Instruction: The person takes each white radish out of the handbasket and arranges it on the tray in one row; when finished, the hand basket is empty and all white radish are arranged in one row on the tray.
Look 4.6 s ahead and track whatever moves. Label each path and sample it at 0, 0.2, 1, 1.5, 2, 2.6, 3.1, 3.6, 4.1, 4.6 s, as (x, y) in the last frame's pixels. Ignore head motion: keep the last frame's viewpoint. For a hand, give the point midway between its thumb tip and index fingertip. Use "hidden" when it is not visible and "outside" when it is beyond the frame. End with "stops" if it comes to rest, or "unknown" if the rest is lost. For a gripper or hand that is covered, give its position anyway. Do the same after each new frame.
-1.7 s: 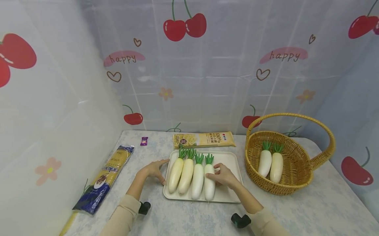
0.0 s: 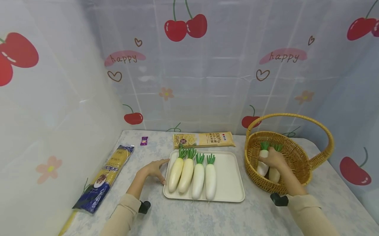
white radish with green leaves: (264, 161) (261, 161) (261, 160) (267, 152) (262, 147) (259, 155) (244, 171) (229, 177) (223, 179) (220, 179)
right hand: (266, 153) (263, 154) (263, 157) (266, 149) (262, 142) (261, 149) (245, 164) (232, 171) (226, 173) (223, 174)

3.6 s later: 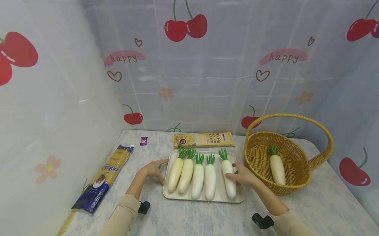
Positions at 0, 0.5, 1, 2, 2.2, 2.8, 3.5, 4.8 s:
white radish with green leaves: (229, 177) (222, 179) stops
cream-white radish with green leaves: (277, 168) (277, 168) (277, 168) (277, 168) (277, 168) (277, 168) (276, 159) (258, 169)
right hand: (231, 171) (225, 173) (223, 175) (269, 150) (278, 151) (277, 159) (278, 154) (260, 162)

